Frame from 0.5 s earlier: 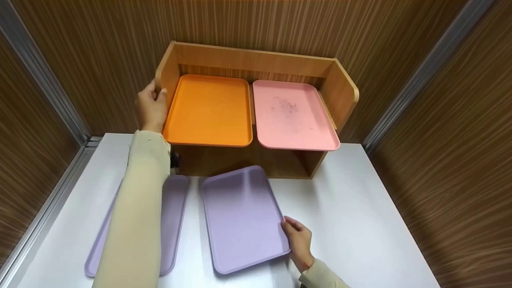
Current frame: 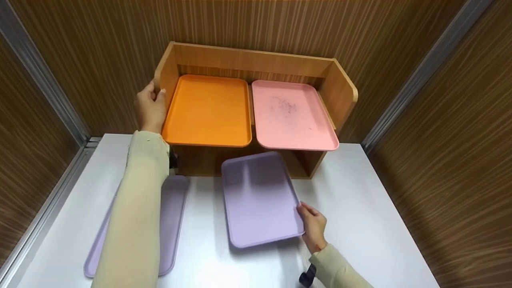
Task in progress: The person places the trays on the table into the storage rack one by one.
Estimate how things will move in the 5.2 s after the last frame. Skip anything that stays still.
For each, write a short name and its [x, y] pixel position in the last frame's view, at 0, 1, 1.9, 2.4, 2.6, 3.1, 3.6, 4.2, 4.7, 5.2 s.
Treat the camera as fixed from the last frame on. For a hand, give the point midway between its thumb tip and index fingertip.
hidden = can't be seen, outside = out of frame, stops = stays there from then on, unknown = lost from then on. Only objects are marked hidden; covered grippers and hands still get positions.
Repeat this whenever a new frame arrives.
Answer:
purple plastic tray: [261, 198] [279, 171] [275, 164] [279, 165] stops
left hand: [166, 82] [166, 82] [166, 82] [166, 82] [166, 82] [166, 82] [167, 84] [160, 99] [142, 130] [121, 182]
right hand: [303, 202] [316, 177] [312, 171] [315, 172] [315, 174] [313, 180] [320, 176] [337, 152] [356, 120] [361, 103]

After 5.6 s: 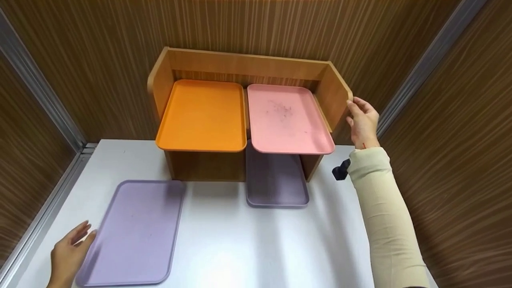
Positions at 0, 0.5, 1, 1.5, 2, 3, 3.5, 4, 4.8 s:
purple plastic tray: [136, 230] [136, 230] [137, 229] [137, 228] [136, 227] [155, 230] [189, 222] [205, 196] [211, 174]
left hand: [99, 222] [94, 235] [98, 239] [97, 236] [104, 231] [120, 227] [155, 214] [173, 197] [186, 173]

